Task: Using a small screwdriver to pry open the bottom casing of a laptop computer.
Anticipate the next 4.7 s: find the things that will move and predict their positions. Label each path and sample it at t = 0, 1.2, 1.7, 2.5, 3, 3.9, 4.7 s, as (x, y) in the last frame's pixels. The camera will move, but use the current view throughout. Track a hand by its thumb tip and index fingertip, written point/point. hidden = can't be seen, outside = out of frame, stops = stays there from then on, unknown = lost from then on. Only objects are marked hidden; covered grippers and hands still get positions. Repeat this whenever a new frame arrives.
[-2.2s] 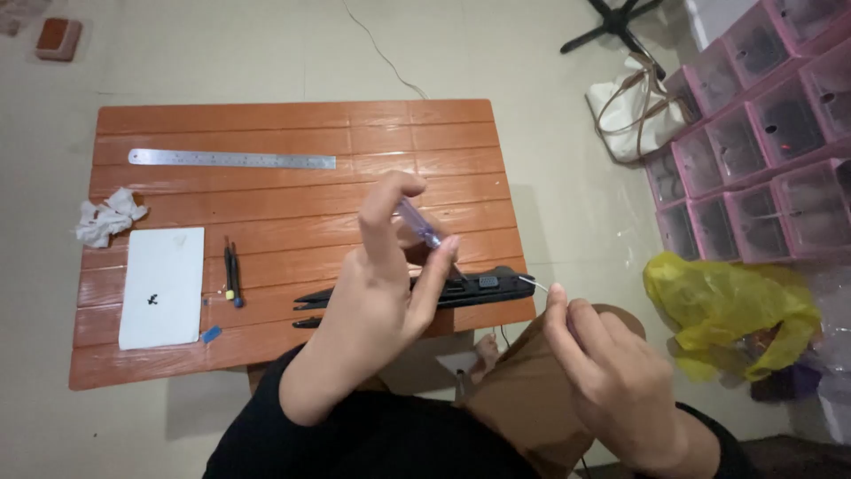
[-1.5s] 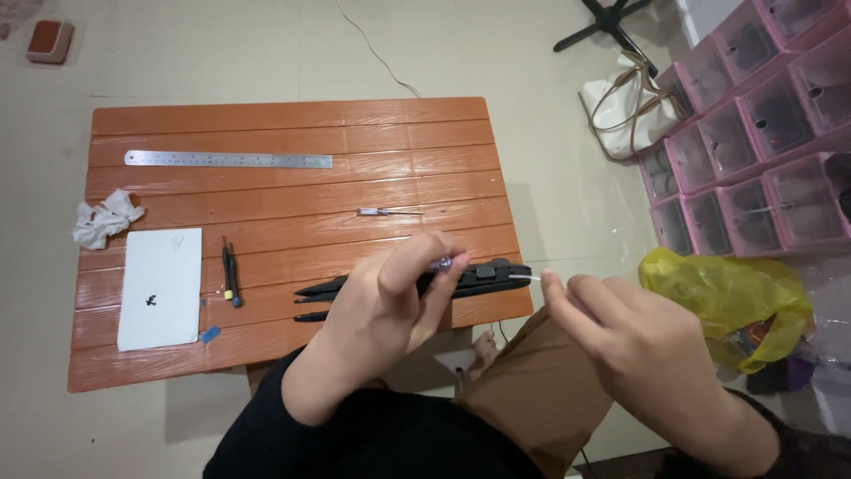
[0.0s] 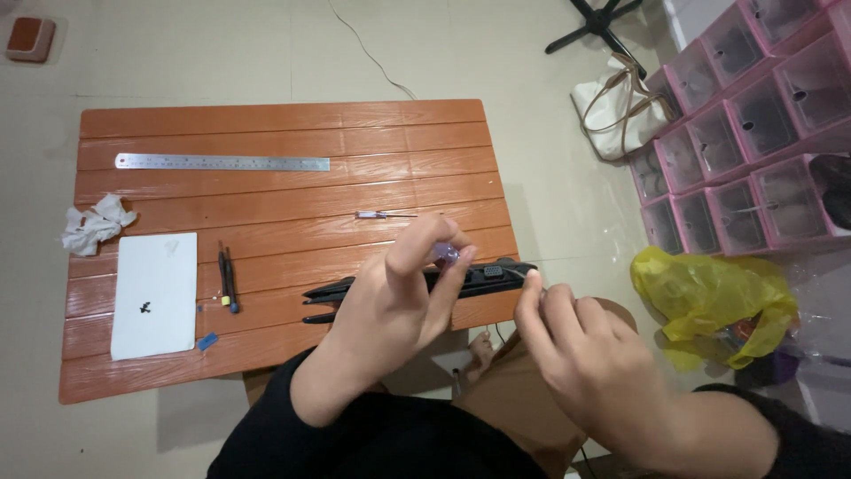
black laptop: (423, 287) (427, 301) (429, 304) (435, 297) (436, 289) (444, 294) (442, 295)
large purple-handled screwdriver: (448, 254) (443, 278) (458, 279) (460, 279) (460, 274) (500, 254) (488, 269)
flat metal pry tool: (523, 277) (525, 290) (526, 293) (539, 276) (532, 273) (537, 288) (539, 294)
left hand: (465, 260)/(445, 237) (472, 282)/(448, 256) (485, 284)/(462, 266) (483, 282)/(459, 279) (483, 279)/(449, 276) (519, 261)/(501, 231) (507, 271)/(486, 245)
right hand: (543, 311)/(532, 279) (547, 308)/(535, 297) (550, 311)/(536, 301) (596, 286)/(570, 281) (579, 310)/(558, 283) (552, 312)/(551, 300) (554, 315)/(555, 308)

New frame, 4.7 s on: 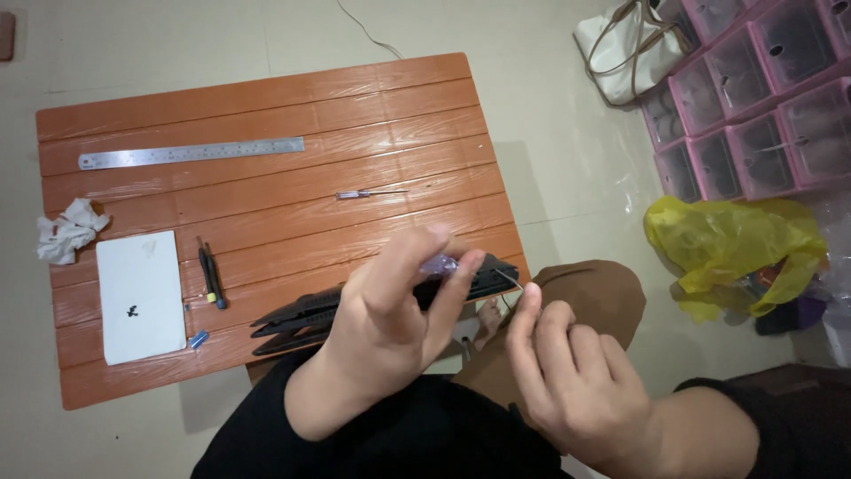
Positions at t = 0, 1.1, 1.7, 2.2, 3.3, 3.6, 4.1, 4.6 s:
black laptop: (392, 301) (395, 316) (384, 299) (389, 307) (402, 309) (425, 304) (444, 298) (434, 297)
large purple-handled screwdriver: (444, 266) (458, 276) (446, 244) (447, 265) (451, 265) (452, 263) (444, 252) (433, 255)
flat metal pry tool: (515, 282) (517, 276) (511, 269) (510, 282) (532, 271) (524, 273) (496, 264) (517, 274)
left hand: (472, 262)/(431, 244) (486, 279)/(460, 260) (474, 246)/(442, 223) (485, 271)/(476, 258) (486, 271)/(452, 251) (477, 262)/(434, 260) (471, 244)/(424, 235) (460, 245)/(408, 223)
right hand: (531, 306)/(533, 297) (586, 294)/(551, 288) (528, 290)/(532, 281) (523, 294)/(530, 302) (598, 287)/(555, 275) (560, 291)/(537, 267) (528, 271)/(510, 259) (533, 282)/(532, 269)

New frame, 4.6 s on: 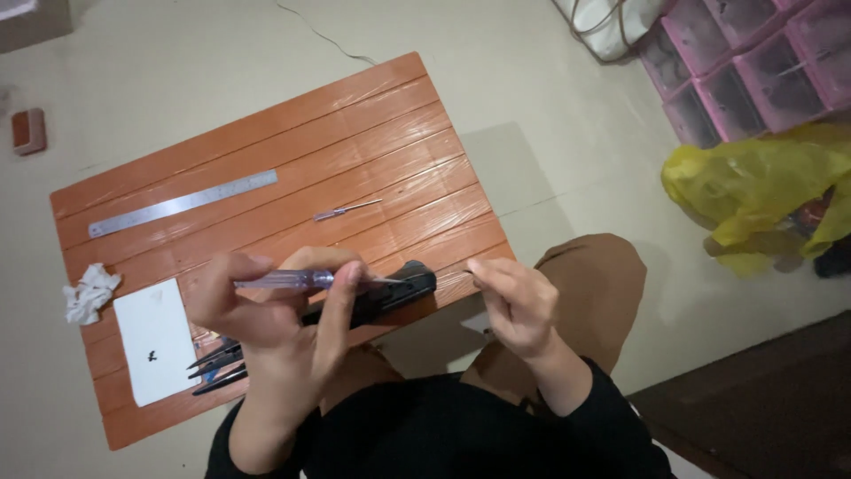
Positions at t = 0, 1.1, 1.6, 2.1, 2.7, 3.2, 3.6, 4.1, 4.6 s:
black laptop: (319, 319) (296, 334) (356, 305) (392, 293) (376, 301) (407, 304) (417, 320) (367, 322) (391, 302)
large purple-handled screwdriver: (314, 279) (328, 273) (38, 458) (199, 429) (261, 363) (286, 363) (304, 364) (259, 413) (287, 389)
flat metal pry tool: (461, 273) (490, 278) hidden hidden (486, 232) (506, 263) (484, 256) (465, 251) hidden
left hand: (351, 263)/(271, 257) (369, 270)/(296, 262) (70, 425)/(145, 372) (236, 388)/(218, 367) (301, 363)/(259, 310) (328, 329)/(318, 303) (292, 353)/(296, 330) (224, 395)/(247, 371) (259, 368)/(272, 346)
right hand: (481, 277)/(473, 266) (500, 274)/(492, 260) (436, 289)/(438, 255) (471, 283)/(474, 249) (479, 283)/(480, 245) (489, 313)/(484, 262) (572, 278)/(523, 257) (485, 260)/(462, 251) (475, 256)/(462, 254)

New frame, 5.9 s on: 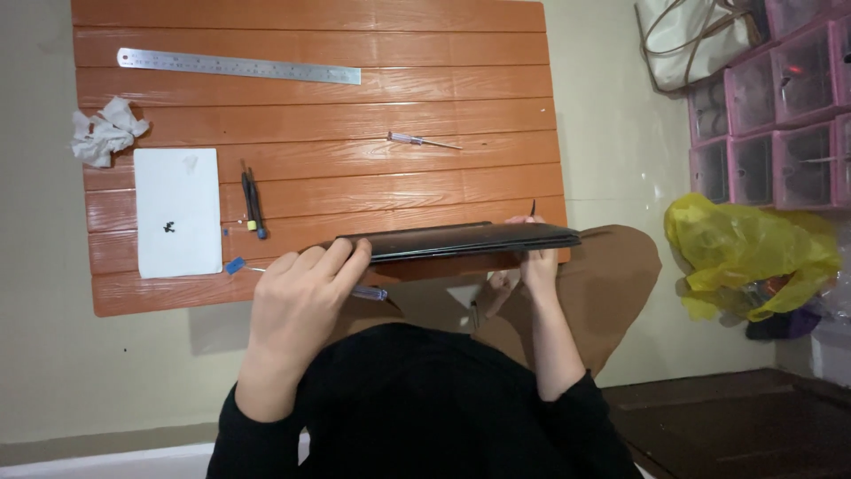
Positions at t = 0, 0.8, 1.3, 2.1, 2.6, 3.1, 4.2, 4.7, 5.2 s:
black laptop: (439, 242) (439, 235) (434, 246) (430, 246) (434, 246) (421, 253) (439, 261) (472, 256) (469, 249)
large purple-handled screwdriver: (359, 290) (353, 270) (365, 276) (364, 272) (363, 265) (289, 334) (438, 322) (490, 252) (506, 243)
flat metal pry tool: (533, 210) (579, 181) (567, 172) (559, 171) (562, 167) (559, 156) (573, 175) stops
left hand: (341, 261)/(361, 249) (363, 258)/(360, 242) (356, 266)/(362, 253) (363, 266)/(365, 243) (367, 270)/(366, 236) (304, 286)/(306, 267) (496, 304)/(455, 252) (541, 242)/(532, 207) (548, 236)/(550, 204)
right hand: (532, 220)/(513, 228) (583, 185)/(567, 180) (569, 179)/(552, 176) (561, 175)/(537, 180) (564, 170)/(543, 173) (563, 165)/(544, 171) (578, 185)/(552, 186) (576, 187)/(552, 182) (575, 180)/(553, 176)

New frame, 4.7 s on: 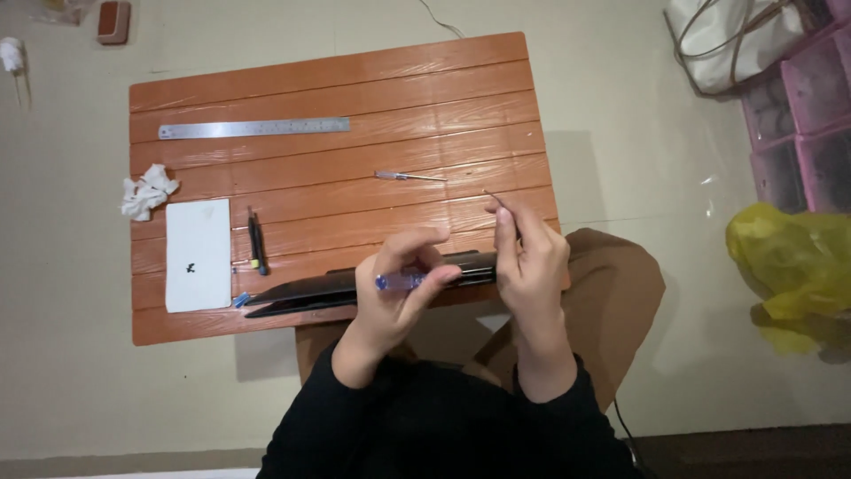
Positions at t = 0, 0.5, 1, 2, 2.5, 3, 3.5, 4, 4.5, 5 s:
black laptop: (392, 285) (388, 278) (386, 272) (383, 274) (389, 244) (386, 237) (381, 242) stops
large purple-handled screwdriver: (403, 281) (424, 271) (440, 271) (439, 283) (443, 271) (441, 280) (443, 282) (435, 260) (434, 267) (439, 271)
flat metal pry tool: (500, 202) (499, 197) (533, 199) (594, 255) (628, 286) (599, 258) (542, 256) (545, 271) (523, 274) (547, 275)
left hand: (459, 270)/(444, 235) (470, 263)/(468, 230) (483, 261)/(491, 233) (479, 274)/(480, 252) (482, 257)/(483, 236) (480, 254)/(484, 237) (482, 256)/(484, 236) (476, 244)/(473, 216) (475, 243)/(472, 229) (477, 239)/(475, 229)
right hand: (503, 212)/(481, 209) (502, 205)/(482, 202) (546, 211)/(519, 187) (688, 347)/(679, 327) (650, 289)/(679, 269) (594, 270)/(640, 237) (551, 263)/(567, 257) (547, 269)/(573, 283) (524, 284)/(547, 298) (559, 291)/(578, 279)

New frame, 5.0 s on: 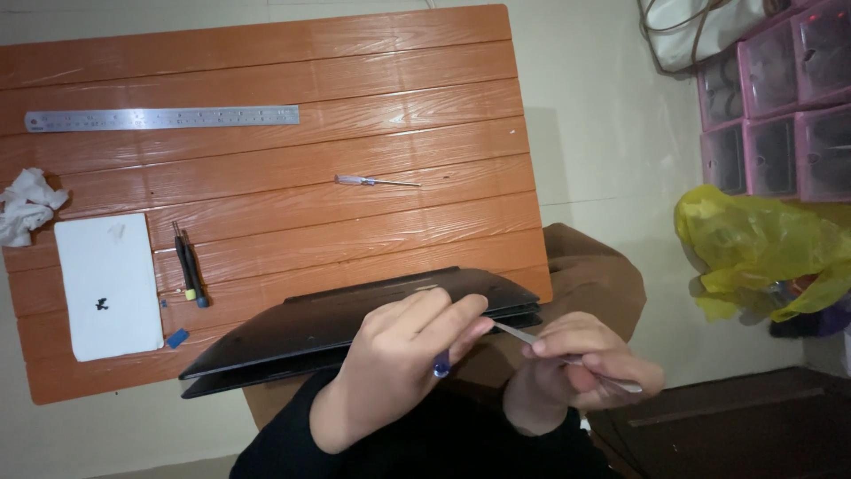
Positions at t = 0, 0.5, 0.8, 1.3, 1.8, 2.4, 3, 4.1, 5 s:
black laptop: (362, 326) (363, 323) (360, 327) (355, 340) (354, 336) (352, 335) (350, 338) stops
large purple-handled screwdriver: (441, 365) (444, 360) (444, 357) (406, 385) (338, 423) (367, 430) (387, 402) (379, 384) (363, 380)
flat metal pry tool: (565, 355) (504, 353) (510, 354) (523, 365) (524, 360) (526, 361) (528, 372) (448, 370) (469, 367)
left hand: (486, 321)/(481, 305) (483, 320)/(481, 304) (485, 322)/(483, 301) (463, 358)/(457, 329) (400, 384)/(397, 368) (427, 372)/(420, 366) (426, 352)/(428, 334) (420, 349)/(424, 324) (416, 353)/(415, 332)
right hand: (584, 383)/(600, 360) (493, 378)/(513, 364) (535, 398)/(539, 365) (550, 393)/(547, 374) (554, 398)/(551, 373) (559, 394)/(557, 370) (575, 434)/(573, 400) (455, 412)/(462, 383) (496, 424)/(488, 386)

